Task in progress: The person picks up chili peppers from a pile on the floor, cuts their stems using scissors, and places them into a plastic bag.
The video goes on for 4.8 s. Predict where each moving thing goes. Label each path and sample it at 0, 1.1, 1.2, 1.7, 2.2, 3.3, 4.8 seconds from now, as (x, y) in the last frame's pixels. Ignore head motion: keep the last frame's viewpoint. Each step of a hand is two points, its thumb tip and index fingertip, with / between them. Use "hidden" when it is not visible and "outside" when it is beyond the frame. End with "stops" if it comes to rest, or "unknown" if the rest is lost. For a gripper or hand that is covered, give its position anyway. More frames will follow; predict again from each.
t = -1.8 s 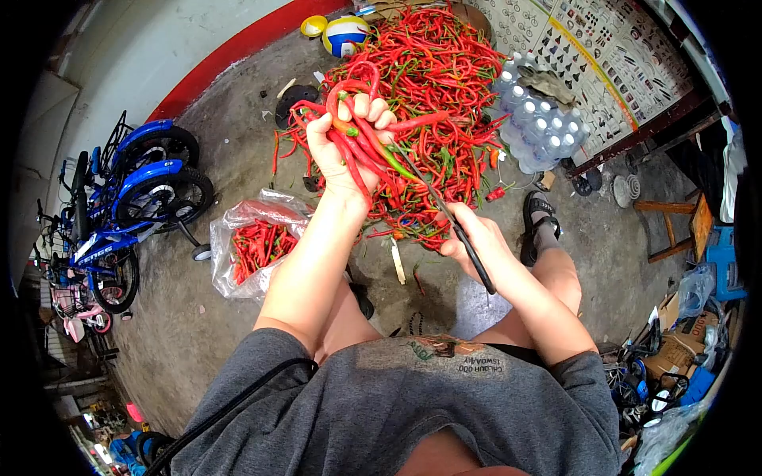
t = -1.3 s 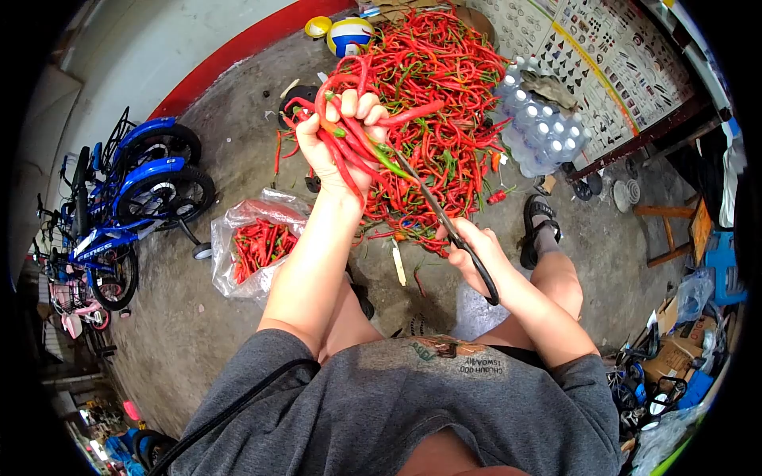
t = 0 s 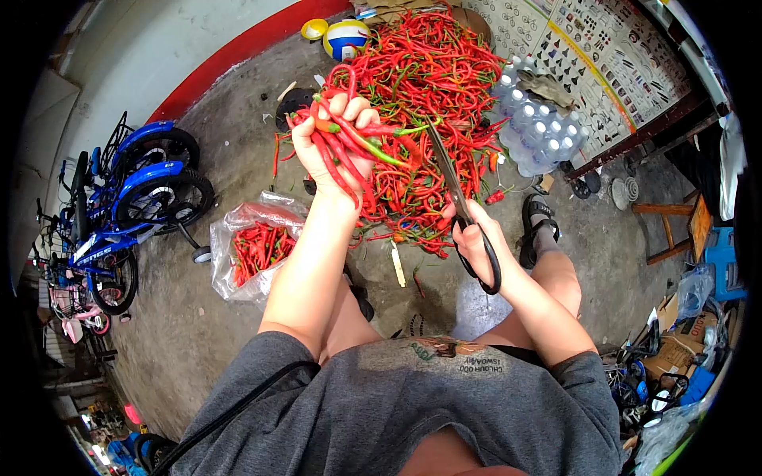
large black-handled scissors: (460, 203) (439, 224) (444, 216) (450, 212) (455, 215) (466, 198) (524, 203)
bunch of red chilies with one green chili: (344, 136) (328, 131) (332, 131) (339, 133) (341, 134) (237, 252) hidden
left hand: (310, 118)/(325, 112) (287, 120)/(302, 117) (288, 117)/(307, 114) (304, 119)/(319, 116) (307, 119)/(322, 114) (230, 242)/(230, 235) (333, 191)/(334, 170)
right hand: (464, 229)/(448, 216) (489, 202)/(419, 238) (490, 196)/(425, 230) (498, 194)/(431, 227) (496, 193)/(443, 228) (492, 181)/(452, 201) (551, 188)/(508, 208)

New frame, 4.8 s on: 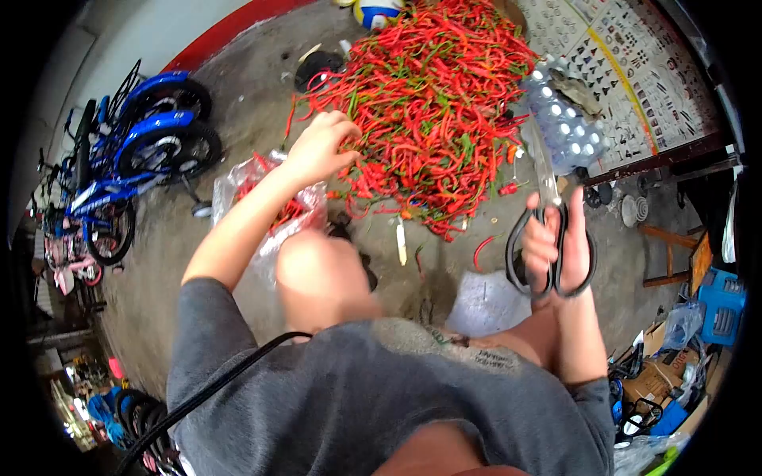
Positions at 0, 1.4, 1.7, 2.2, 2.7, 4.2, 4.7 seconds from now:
large black-handled scissors: (550, 200) (599, 222) (596, 215) (586, 207) (546, 178) (543, 151) (560, 130)
bunch of red chili peppers: hidden hidden hidden (418, 80) (407, 61) (409, 96) (423, 95)
left hand: (351, 156)/(356, 136) (441, 110)/(443, 99) (437, 139)/(441, 128) (425, 85)/(427, 71) (400, 36)/(410, 43) (386, 57)/(400, 74) (418, 67)/(424, 92)
right hand: (578, 191)/(534, 202) (613, 226)/(592, 222) (609, 219)/(587, 215) (597, 209)/(575, 208) (558, 168)/(525, 180) (519, 145)/(522, 150) (545, 129)/(538, 125)

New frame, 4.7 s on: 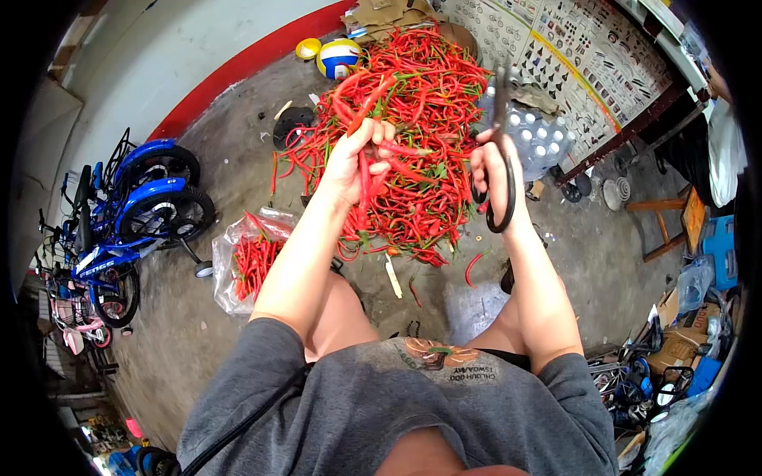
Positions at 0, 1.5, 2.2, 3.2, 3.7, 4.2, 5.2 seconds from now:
large black-handled scissors: (498, 139) (470, 174) (478, 167) (525, 146) (516, 155) (501, 158) (469, 179)
bunch of red chili peppers: (371, 140) (385, 154) (369, 149) (408, 162) (433, 182) (432, 171) (396, 148)
left hand: (362, 117)/(372, 138) (398, 141)/(394, 161) (357, 119)/(366, 136) (394, 139)/(404, 143) (460, 175)/(462, 160) (450, 162)/(451, 150) (407, 132)/(403, 125)
right hand: (483, 142)/(478, 141) (491, 162)/(457, 188) (484, 170)/(463, 177) (493, 150)/(510, 142) (486, 160)/(492, 152) (476, 159)/(477, 156) (443, 206)/(473, 168)

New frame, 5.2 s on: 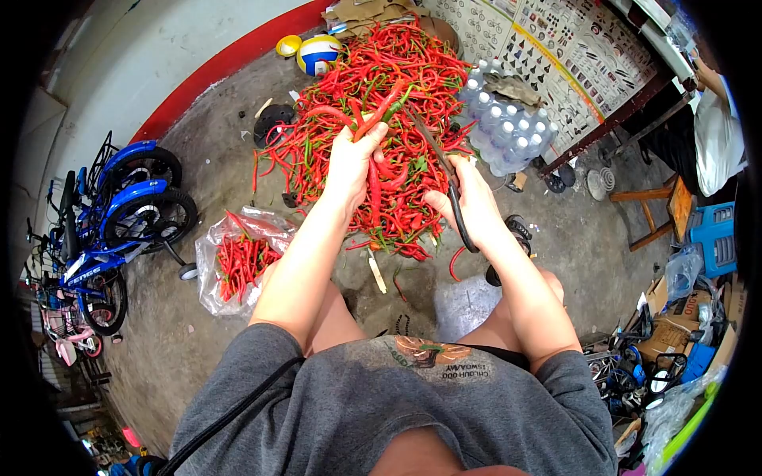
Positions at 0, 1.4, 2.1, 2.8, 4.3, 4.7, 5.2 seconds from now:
large black-handled scissors: (448, 170) (438, 183) (508, 137) (458, 165) (461, 149) (464, 156) (464, 155)
bunch of red chili peppers: (373, 140) (364, 138) (383, 153) (364, 145) (371, 149) (370, 147) (392, 143)
left hand: (384, 125)/(380, 118) (381, 147)/(366, 139) (398, 151)/(391, 152) (376, 123)/(379, 125) (345, 110)/(362, 128) (347, 111)/(364, 127) (374, 115)/(389, 129)
right hand: (421, 198)/(452, 158) (420, 220)/(447, 173) (473, 137)/(491, 129) (436, 179)/(462, 156) (441, 161)/(442, 153) (442, 172)/(442, 160) (421, 174)/(450, 147)

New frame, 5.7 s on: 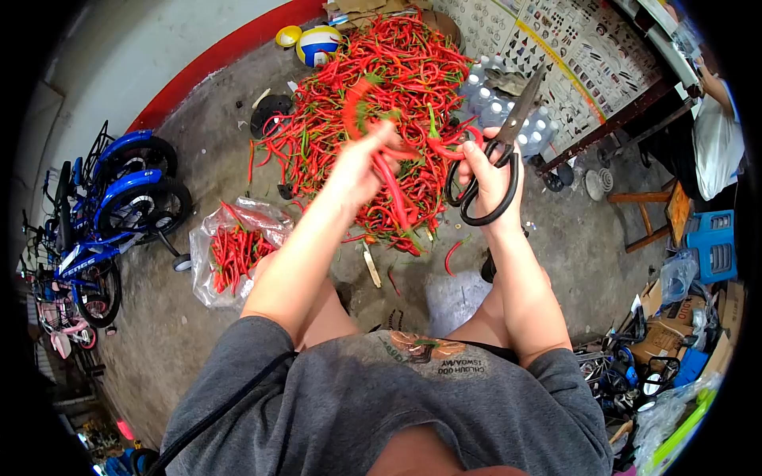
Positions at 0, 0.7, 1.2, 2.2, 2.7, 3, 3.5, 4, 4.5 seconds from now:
large black-handled scissors: (506, 137) (458, 171) (447, 178) (433, 213) (419, 187) (431, 174) (446, 173) (470, 172) (510, 177)
bunch of red chili peppers: (380, 145) (378, 138) (381, 142) (289, 130) (304, 131) (273, 132) (218, 258) hidden hidden
left hand: (385, 125)/(388, 128) (379, 118)/(395, 125) (389, 122)/(393, 124) (255, 124)/(268, 118) (277, 122)/(292, 118) (243, 121)/(254, 118) (222, 259)/(212, 253) (238, 184)/(234, 185) (379, 145)/(350, 156)
right hand: (470, 142)/(485, 133) (431, 189)/(454, 158) (419, 195)/(445, 171) (404, 238)/(424, 190) (398, 200)/(417, 190) (421, 187)/(426, 190) (448, 178)/(440, 187) (476, 181)/(463, 183) (526, 193)/(503, 195)

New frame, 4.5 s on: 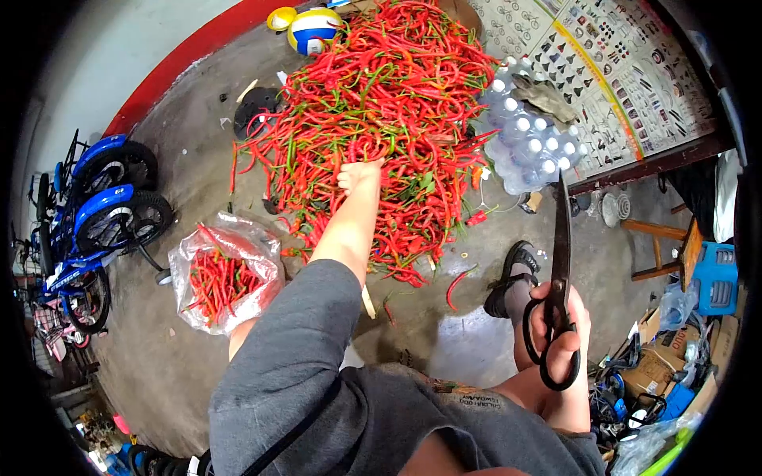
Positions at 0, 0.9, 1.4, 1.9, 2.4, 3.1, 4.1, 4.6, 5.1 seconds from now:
large black-handled scissors: (558, 289) (542, 319) (512, 268) (493, 272) (496, 276) (512, 271) (499, 295) (446, 313) (431, 312)
bunch of red chili peppers: hidden (344, 147) (322, 146) (360, 219) (366, 239) (362, 226) (349, 207) (362, 211) (353, 213)
left hand: (381, 160)/(345, 170) (352, 133)/(343, 119) (288, 140)/(332, 122) (329, 209)/(364, 196) (352, 232)/(383, 223) (340, 215)/(370, 209) (328, 190)/(349, 193) (352, 198)/(364, 200) (344, 190)/(351, 199)
right hand: (578, 344)/(539, 294) (528, 363)/(520, 309) (504, 289)/(496, 276) (508, 297)/(465, 269) (521, 300)/(467, 277) (529, 273)/(485, 279) (468, 316)/(486, 292) (419, 363)/(457, 304) (407, 356)/(440, 300)

